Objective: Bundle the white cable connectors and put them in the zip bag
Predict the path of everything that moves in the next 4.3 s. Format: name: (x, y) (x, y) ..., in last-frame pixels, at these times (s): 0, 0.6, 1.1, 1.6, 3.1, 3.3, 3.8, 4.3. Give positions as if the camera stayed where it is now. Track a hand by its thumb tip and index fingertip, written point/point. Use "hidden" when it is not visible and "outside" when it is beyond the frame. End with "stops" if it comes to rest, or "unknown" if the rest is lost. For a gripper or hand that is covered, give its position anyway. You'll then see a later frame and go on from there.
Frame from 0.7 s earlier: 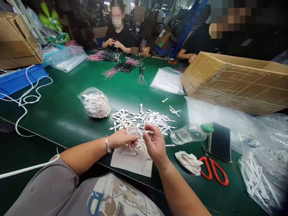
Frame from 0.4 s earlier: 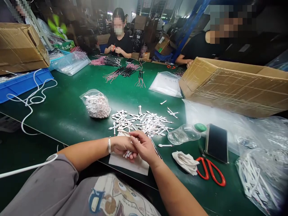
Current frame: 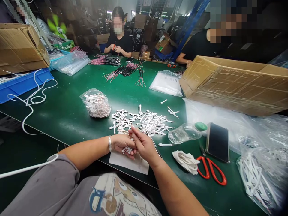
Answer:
bunch of white cable connectors: (129, 148) (122, 124) (132, 127) (136, 135) (126, 135) stops
left hand: (141, 149)/(138, 150) (132, 120)/(135, 123) (139, 126)/(139, 123) (127, 142)/(138, 136) (102, 101)/(102, 101) (96, 100)/(97, 100) (112, 117)/(113, 118) (126, 118)/(120, 114)
right hand: (133, 136)/(130, 127) (133, 135)/(135, 122) (130, 137)/(126, 130) (128, 139)/(124, 140) (125, 142)/(121, 140) (125, 142)/(122, 140) (127, 140)/(127, 144) (128, 139)/(129, 142)

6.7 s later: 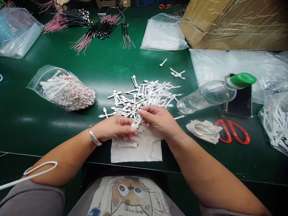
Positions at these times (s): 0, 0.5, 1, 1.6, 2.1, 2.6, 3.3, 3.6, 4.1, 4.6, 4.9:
bunch of white cable connectors: (137, 121) (136, 123) (137, 125) (137, 125) (135, 126) (132, 123) (133, 114) (130, 118) (121, 124) (120, 123) (122, 119)
left hand: (139, 129)/(139, 131) (139, 134)/(136, 133) (140, 138)/(138, 135) (139, 135)/(137, 139) (141, 135)/(136, 140) (127, 119)/(135, 111) (131, 110)/(136, 105) (131, 112)/(134, 108) (79, 105)/(82, 101) (30, 73)/(35, 74) (45, 77)/(51, 78)
right hand: (139, 111)/(140, 114) (138, 112)/(140, 114) (137, 115)/(139, 117) (137, 118)/(136, 114) (135, 120)/(134, 120) (135, 136)/(125, 133) (136, 124)/(127, 121) (134, 125)/(127, 124) (126, 131)/(122, 121) (128, 127)/(125, 126) (130, 122)/(128, 120)

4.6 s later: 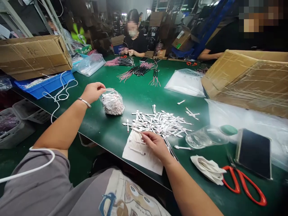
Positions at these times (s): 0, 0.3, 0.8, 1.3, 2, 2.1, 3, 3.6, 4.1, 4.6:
crumpled white rag: (208, 169) (208, 169) (208, 169) (208, 169) (208, 169) (208, 169) (208, 169) (208, 169) (206, 166) (198, 176)
left hand: (106, 90)/(106, 91) (109, 93)/(110, 93) (108, 94)/(109, 95) (108, 97)/(107, 98) (116, 110)/(117, 111) (129, 134)/(129, 134) (101, 113)/(104, 111) (129, 149)/(131, 150) (131, 150)/(135, 150) (147, 158)/(155, 149)
right hand: (143, 135)/(140, 135) (145, 133)/(143, 133) (147, 132)/(146, 131) (147, 132)/(145, 131) (148, 131)/(147, 130) (150, 130)/(149, 129) (153, 164)/(153, 159) (179, 171)/(179, 166) (203, 172)/(205, 170) (226, 189)/(215, 181)

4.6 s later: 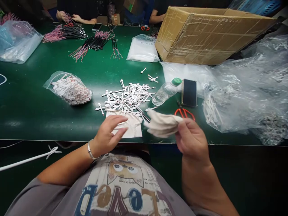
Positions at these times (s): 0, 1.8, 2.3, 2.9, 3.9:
crumpled white rag: (163, 124) (195, 92) (167, 102) (128, 116) (114, 123)
left hand: (125, 130)/(129, 120) (109, 128)/(110, 127) (113, 132)/(115, 127) stops
right hand: (179, 124)/(173, 122) (187, 86)/(191, 87) unknown

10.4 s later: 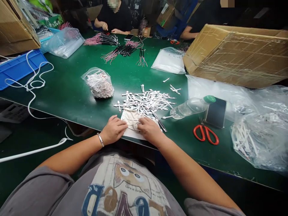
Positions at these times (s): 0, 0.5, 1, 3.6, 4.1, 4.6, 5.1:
crumpled white rag: (136, 124) (177, 130) (178, 129) hidden (175, 132) stops
left hand: (125, 129)/(129, 127) (126, 126)/(127, 124) (129, 122)/(127, 123) (79, 69)/(83, 70) (85, 72)/(87, 70) (115, 103)/(120, 101) (117, 106)/(116, 108)
right hand: (141, 126)/(139, 129) (172, 132)/(175, 130) (173, 132)/(174, 132) unknown

